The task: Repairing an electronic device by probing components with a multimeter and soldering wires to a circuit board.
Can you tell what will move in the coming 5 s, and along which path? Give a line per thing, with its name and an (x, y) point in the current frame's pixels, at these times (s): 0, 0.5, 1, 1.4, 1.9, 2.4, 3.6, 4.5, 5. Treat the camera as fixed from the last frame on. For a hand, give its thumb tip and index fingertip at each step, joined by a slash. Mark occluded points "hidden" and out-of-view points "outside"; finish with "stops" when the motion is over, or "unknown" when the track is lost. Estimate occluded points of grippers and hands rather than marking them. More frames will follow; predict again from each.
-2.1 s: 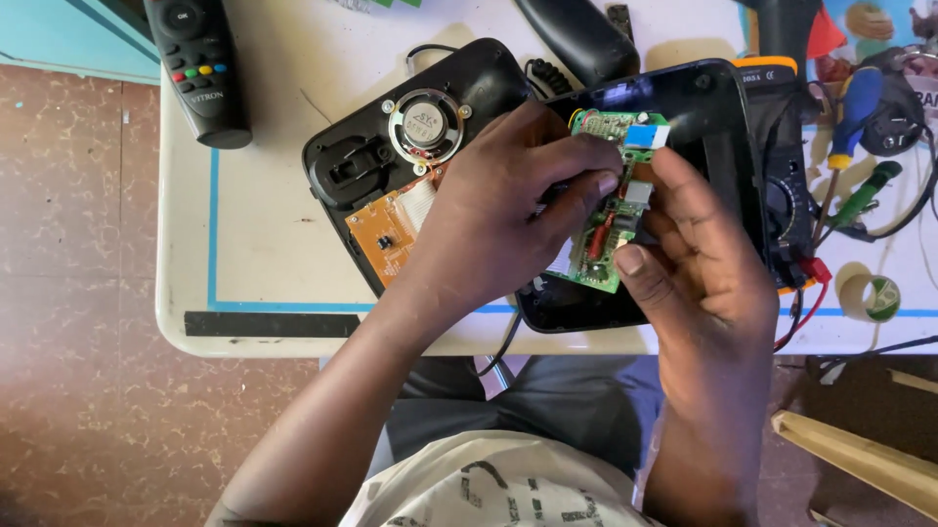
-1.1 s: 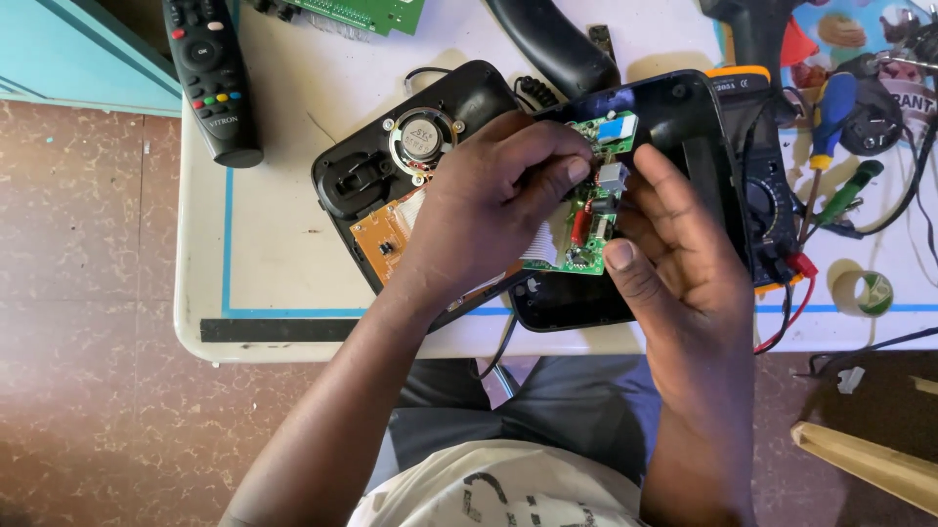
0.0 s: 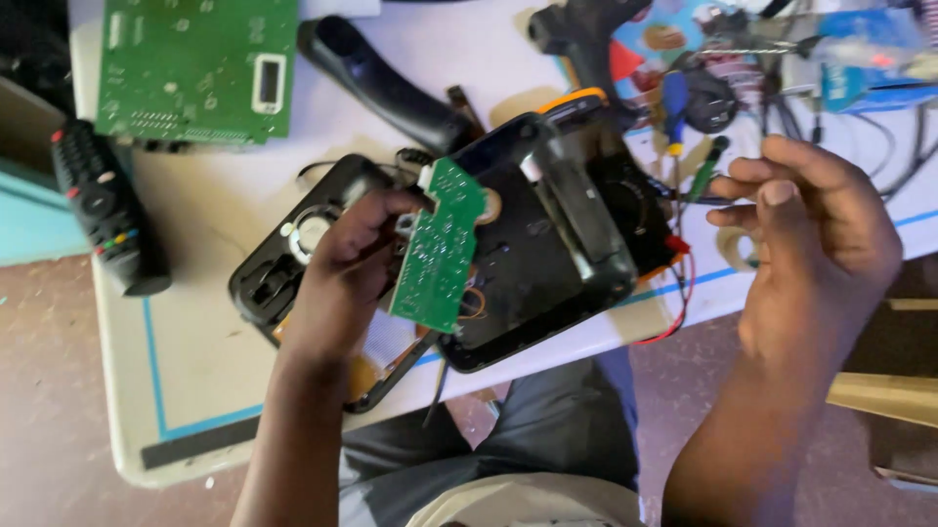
white-handled soldering iron: (838, 53) (846, 57) (734, 258) (579, 318) (576, 314) (571, 309) (554, 335) stops
left hand: (410, 250)/(429, 213) (417, 253)/(445, 220) (401, 269)/(433, 224) (415, 261)/(431, 222) (401, 274)/(432, 224) (400, 275)/(431, 226) (414, 255)/(414, 226) stops
right hand: (771, 178)/(775, 148) (868, 49)/(857, 26) (815, 288)/(787, 259) (618, 357)/(590, 294) (616, 347)/(585, 296) (609, 341)/(580, 290) (570, 365)/(558, 312) stops

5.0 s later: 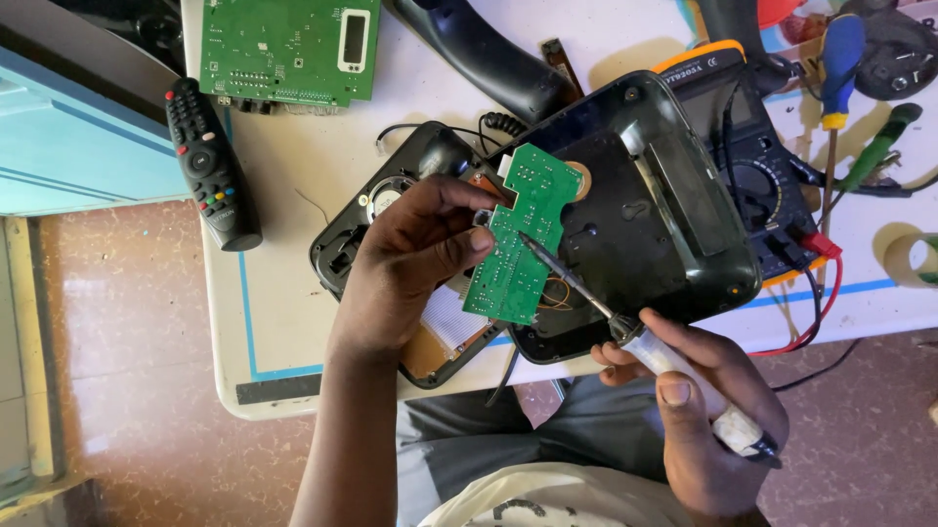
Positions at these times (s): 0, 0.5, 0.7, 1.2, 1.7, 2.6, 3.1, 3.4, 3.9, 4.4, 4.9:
white-handled soldering iron: (645, 346) (646, 346) (649, 342) (647, 342) (647, 338) (655, 325) (657, 333) (657, 333) (652, 335) stops
left hand: (489, 241)/(491, 210) (495, 245)/(497, 212) (493, 244)/(495, 208) (492, 243)/(491, 213) (493, 246)/(492, 215) (487, 250)/(494, 211) (469, 254)/(492, 217) (483, 251)/(489, 215) (461, 269)/(481, 228) (455, 273)/(484, 222) (473, 255)/(487, 222)
right hand: (669, 380)/(654, 316) (667, 379)/(654, 319) (680, 378)/(661, 316) (673, 378)/(655, 317) (677, 373)/(659, 310) (713, 353)/(662, 304) (706, 364)/(667, 309) (705, 364)/(670, 308) (698, 360)/(662, 310) (701, 359)/(665, 304) (699, 372)/(657, 313)

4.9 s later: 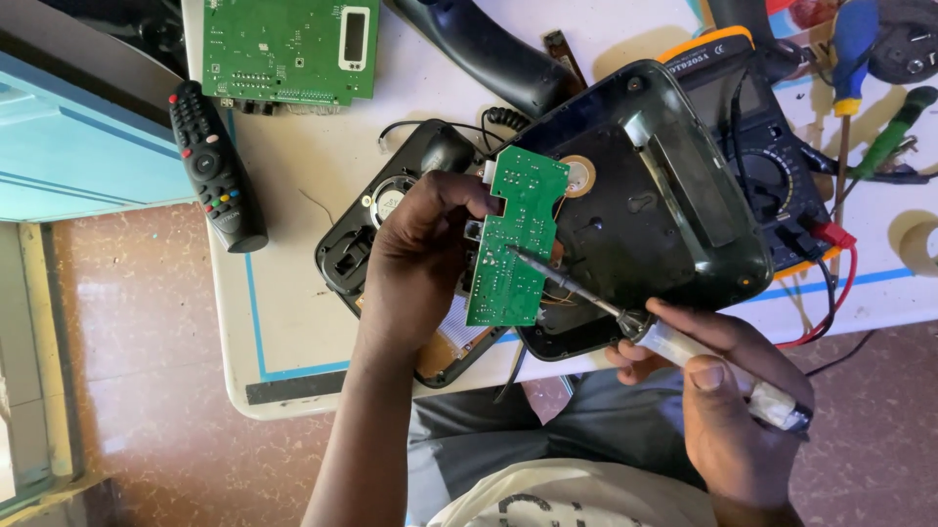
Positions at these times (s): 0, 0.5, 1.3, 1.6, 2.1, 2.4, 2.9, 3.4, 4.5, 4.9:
small green notched circuit board: (516, 239) (516, 239) (527, 241) (577, 243) (566, 256) stops
white-handled soldering iron: (654, 335) (655, 334) (689, 315) (765, 269) (650, 253) (647, 248) (633, 259) (632, 259) (633, 256) (636, 252)
small black capacitor: hidden hidden hidden hidden (529, 246) (518, 243) (518, 241) (521, 240) (502, 259) (502, 255)
left hand: (474, 252)/(486, 219) (469, 258)/(485, 219) (477, 268)/(505, 221) (542, 271)/(587, 250) (521, 251)/(524, 226) (515, 252)/(517, 234) (508, 244)/(514, 236) (523, 257)/(512, 236) (512, 271)/(491, 259) (507, 269)/(486, 253)
right hand: (704, 367)/(661, 307) (697, 366)/(666, 303) (765, 353)/(711, 285) (713, 333)/(752, 268) (603, 291)/(617, 258) (608, 291)/(613, 261) (610, 294)/(611, 274) (609, 293)/(606, 276) (596, 270)/(605, 263) (598, 272)/(606, 270)

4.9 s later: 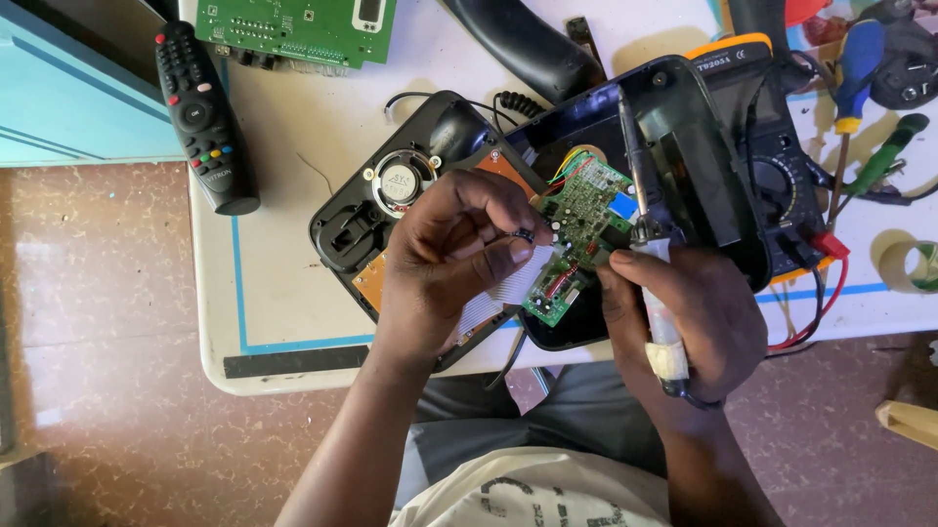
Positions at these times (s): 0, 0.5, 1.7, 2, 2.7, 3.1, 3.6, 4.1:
white-handled soldering iron: (649, 244) (653, 250) (673, 259) (688, 265) (723, 255) (743, 274) stops
small black capacitor: (525, 234) (530, 228) (516, 206) (503, 210) (497, 218) (371, 227) (331, 243) (299, 256)
left hand: (529, 249)/(508, 231) (521, 233)/(520, 215) (509, 219)/(524, 194) (503, 224)/(503, 202) (495, 228)/(484, 215) (366, 256)/(338, 248) (299, 255)/(302, 248) (520, 307)/(506, 278)
right hand: (608, 262)/(619, 259) (617, 269)/(628, 268) (645, 290)/(646, 271) (660, 294)/(662, 275) (694, 285)/(699, 263) (715, 308)/(713, 284) stops

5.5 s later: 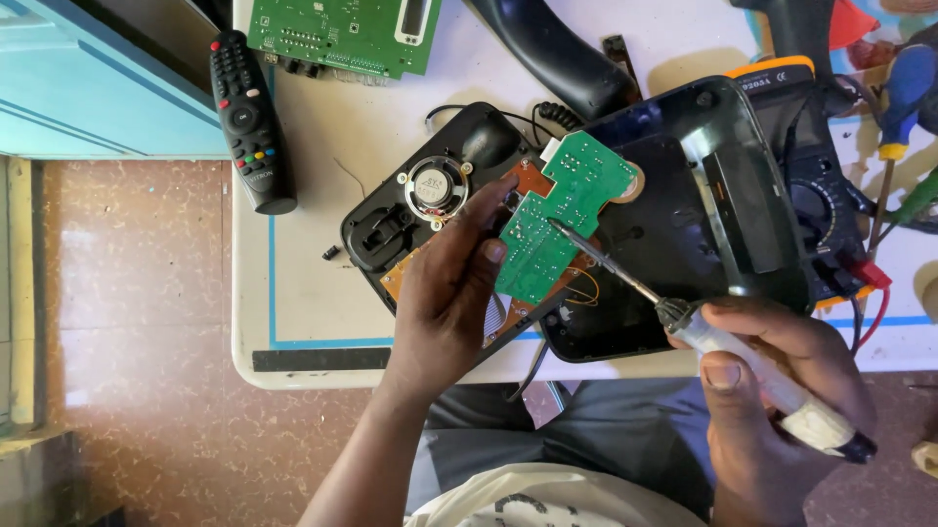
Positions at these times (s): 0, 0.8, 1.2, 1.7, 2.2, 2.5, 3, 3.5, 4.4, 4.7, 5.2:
white-handled soldering iron: (701, 334) (696, 336) (677, 371) (628, 365) (905, 282) (723, 340) (713, 340) (715, 340) (698, 361) (801, 311) (703, 339)
right hand: (715, 358)/(725, 316) (707, 357)/(719, 320) (662, 388)/(665, 350) (609, 403)/(599, 376) outside/(925, 317) (732, 352)/(742, 315) (711, 353)/(718, 310) (717, 348)/(721, 310) (646, 385)/(642, 376) (793, 331)/(797, 292) (702, 356)/(696, 305)

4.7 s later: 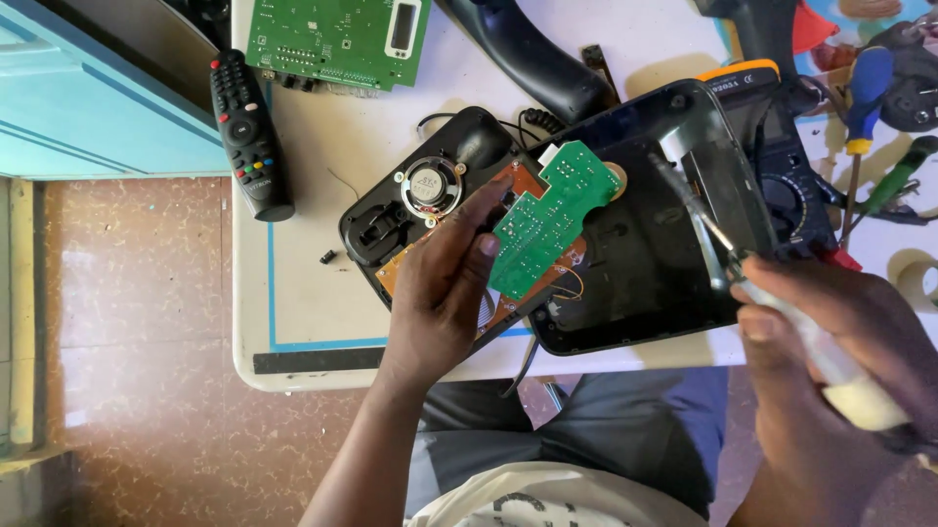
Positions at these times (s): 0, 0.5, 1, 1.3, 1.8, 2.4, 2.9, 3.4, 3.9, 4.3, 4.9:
white-handled soldering iron: (771, 296) (681, 325) (683, 326) (675, 334) (650, 347) (712, 334) (712, 333) (687, 334) (686, 336) (677, 336) (836, 338)
right hand: (764, 314)/(767, 279) (679, 341)/(674, 294) (681, 337)/(681, 292) (669, 348)/(667, 312) (632, 366)/(621, 333) (685, 365)/(683, 349) (716, 343)/(702, 318) (683, 354)/(677, 322) (684, 354)/(675, 319) (672, 356)/(659, 326) (866, 346)/(774, 324)

